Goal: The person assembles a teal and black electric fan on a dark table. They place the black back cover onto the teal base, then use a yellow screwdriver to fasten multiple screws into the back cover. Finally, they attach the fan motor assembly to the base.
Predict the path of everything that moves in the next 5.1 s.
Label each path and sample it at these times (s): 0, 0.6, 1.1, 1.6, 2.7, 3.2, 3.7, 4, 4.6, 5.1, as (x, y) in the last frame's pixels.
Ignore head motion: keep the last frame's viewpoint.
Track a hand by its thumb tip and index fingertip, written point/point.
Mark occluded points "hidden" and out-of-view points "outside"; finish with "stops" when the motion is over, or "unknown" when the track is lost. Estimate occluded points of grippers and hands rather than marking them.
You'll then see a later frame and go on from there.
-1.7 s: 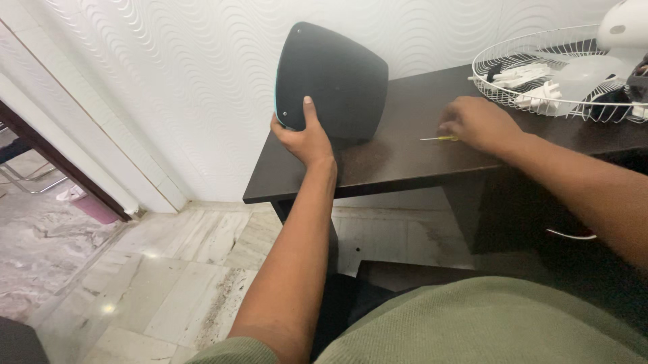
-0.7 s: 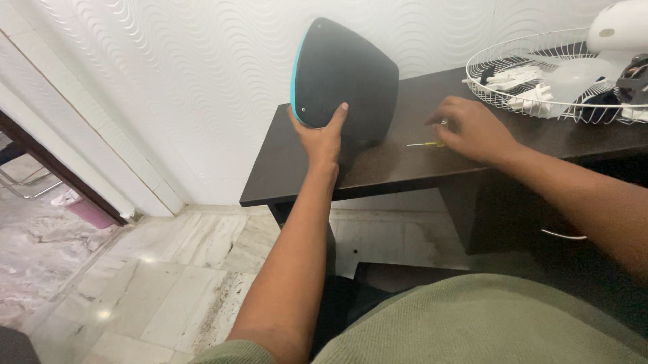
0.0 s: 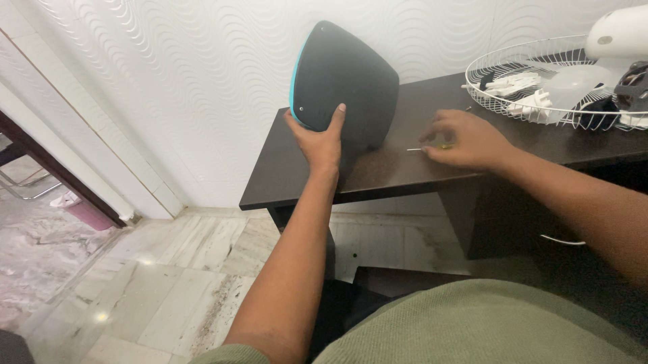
teal fan base with black cover: (343, 86) (358, 87) (351, 81) (335, 77) (356, 82) (355, 82) (355, 82) (354, 81) (345, 81) (347, 83)
yellow screwdriver: (437, 148) (460, 144) (460, 144) (460, 144) (460, 144) (460, 144) (460, 144) (460, 144) (432, 141) (415, 131)
small silver screw: hidden hidden hidden (382, 135) (378, 151) (378, 150) (376, 151) (376, 148) stops
left hand: (342, 107)/(299, 103) (355, 116)/(322, 107) (361, 121)/(335, 116) (352, 114)/(337, 114) (369, 123)/(353, 118) (367, 127)/(356, 119) (369, 128)/(355, 116) (367, 128)/(356, 119) (362, 123)/(336, 108) (364, 124)/(338, 111)
right hand: (427, 152)/(427, 142) (431, 135)/(428, 129) (420, 131)/(417, 123) (386, 136)/(386, 128) (381, 153)/(380, 148) (383, 150)/(385, 145) (381, 151)/(386, 145) (379, 147)/(385, 142) (436, 146)/(444, 136) (415, 134)/(415, 129)

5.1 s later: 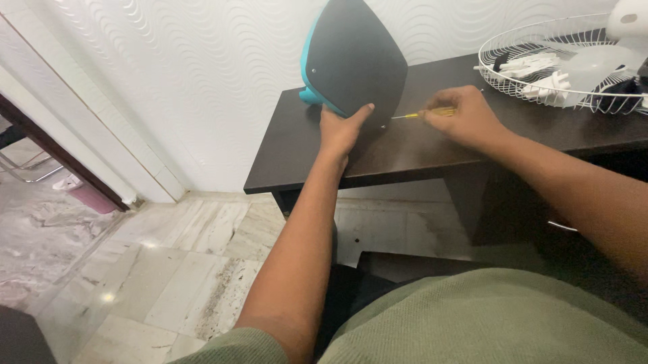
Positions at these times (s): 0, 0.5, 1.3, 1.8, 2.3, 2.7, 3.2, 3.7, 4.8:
yellow screwdriver: (425, 113) (419, 120) (411, 123) stops
right hand: (424, 117)/(423, 112) (417, 122)/(421, 117) (415, 119)/(421, 114) (411, 130)/(419, 116) stops

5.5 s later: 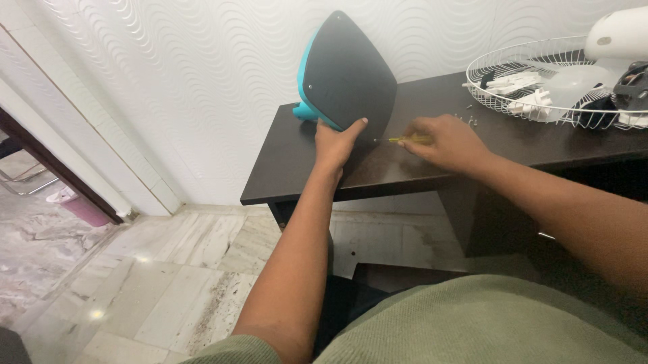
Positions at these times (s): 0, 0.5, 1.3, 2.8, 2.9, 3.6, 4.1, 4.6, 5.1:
teal fan base with black cover: (347, 79) (346, 79) (350, 78) (355, 78) (355, 78) (357, 82) (356, 81) (357, 79) (362, 79)
yellow screwdriver: (405, 140) (399, 140) (405, 140) (403, 142) (403, 142) (407, 145) (405, 136) (407, 132) (415, 122)
left hand: (365, 120)/(337, 109) (365, 121)/(337, 109) (367, 121)/(341, 107) (372, 126)/(354, 118) (372, 127)/(355, 121) (373, 127)/(351, 122) (370, 125)/(352, 122) (357, 107)/(348, 118) (353, 112)/(309, 101)
right hand: (402, 145)/(410, 139) (400, 141)/(410, 138) (402, 147)/(404, 138) (401, 148)/(404, 141) (401, 149)/(404, 141) (397, 148)/(405, 142) (393, 140)/(402, 143) (403, 135)/(407, 131) (412, 126)/(411, 121)

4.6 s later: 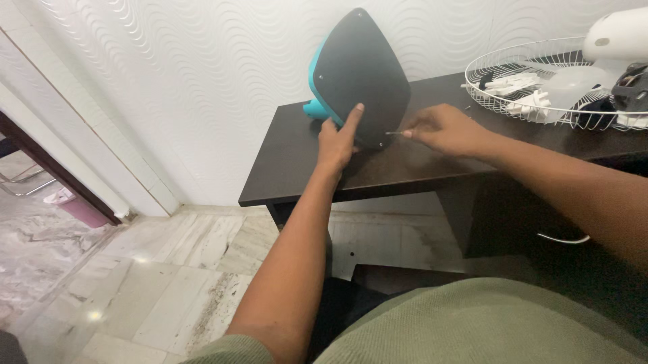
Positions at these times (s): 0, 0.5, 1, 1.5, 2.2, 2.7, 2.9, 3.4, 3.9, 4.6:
teal fan base with black cover: (359, 80) (364, 79) (371, 93) (374, 89) (374, 89) (374, 90) (373, 91) (374, 93) (370, 97) (369, 98)
yellow screwdriver: (409, 132) (417, 123) (415, 124) (406, 137) (396, 143) (387, 144) (387, 143) (397, 109) (377, 75) (378, 74)
small silver screw: (381, 145) (390, 137) (405, 118) (420, 98) (421, 98) (419, 98) (418, 99) hidden hidden hidden
left hand: (360, 107)/(351, 118) (355, 112)/(312, 101) (347, 120)/(312, 116) (366, 120)/(341, 124) (367, 121)/(353, 124) (367, 121)/(354, 118) (367, 122)/(354, 119) (359, 107)/(323, 86) (362, 114)/(328, 73) (361, 114)/(327, 73)
right hand: (405, 136)/(409, 131) (415, 127)/(413, 122) (412, 129)/(409, 122) (401, 142)/(401, 134) (392, 148)/(391, 139) (385, 148)/(382, 142) (387, 146)/(385, 140) (401, 113)/(399, 106) (377, 79)/(371, 70) (383, 80)/(370, 70)

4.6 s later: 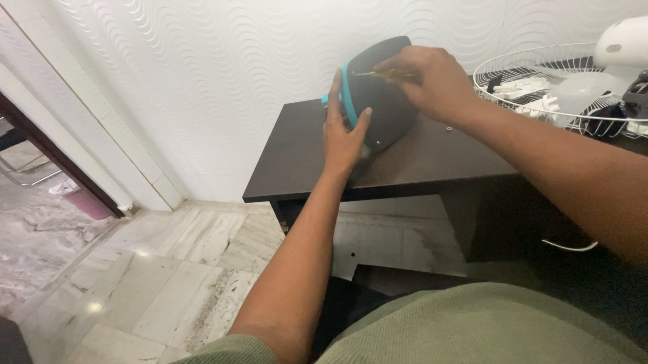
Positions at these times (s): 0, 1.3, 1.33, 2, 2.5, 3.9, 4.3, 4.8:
teal fan base with black cover: (377, 96) (380, 89) (378, 89) (376, 103) (377, 106) (375, 108) (368, 111) (368, 112)
yellow screwdriver: (387, 73) (417, 96) (427, 100) (501, 127) (511, 136) stops
left hand: (369, 113)/(335, 70) (376, 115)/(353, 69) (375, 116)/(354, 69) (365, 131)/(387, 96) (372, 148)/(387, 113) (369, 145)/(385, 124) (375, 124)/(368, 113) (373, 128)/(367, 113)
right hand: (392, 78)/(380, 69) (427, 99)/(415, 91) (438, 100)/(426, 93) (511, 144)/(511, 136) (524, 104)/(534, 98) (542, 90)/(555, 81) (510, 92)/(516, 82) (579, 73)/(584, 68)

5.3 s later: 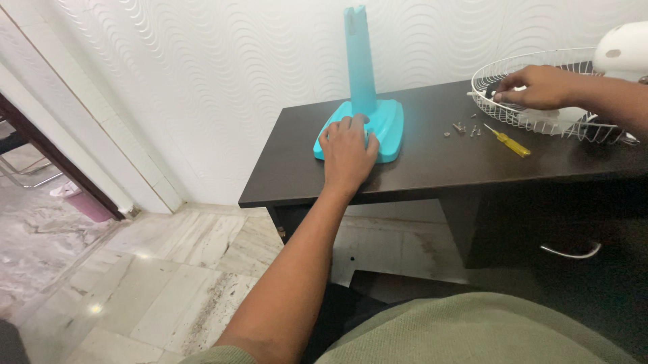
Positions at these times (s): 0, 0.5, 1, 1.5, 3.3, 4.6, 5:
teal fan base with black cover: (362, 120) (361, 120) (360, 120) (362, 118) (353, 115) (340, 121) (340, 121)
grey metal fan motor: outside outside outside outside (630, 44) (405, 107) (400, 107)
small black plastic piece: (492, 89) (492, 89) (501, 87) (505, 67) (527, 90) stops
slim white plastic piece: hidden hidden (504, 93) (497, 63) hidden hidden hidden
left hand: (371, 135)/(364, 121) (371, 134)/(364, 125) (371, 135)/(364, 125) (396, 150)/(392, 130) (375, 149)/(381, 131) (429, 124)/(391, 82) (426, 122)/(386, 83)
right hand: (499, 99)/(501, 95) (509, 103)/(502, 82) (514, 97)/(502, 89) (520, 76)/(515, 62) (614, 19)/(621, 4) (475, 79)/(467, 76) (586, 104)/(581, 90)

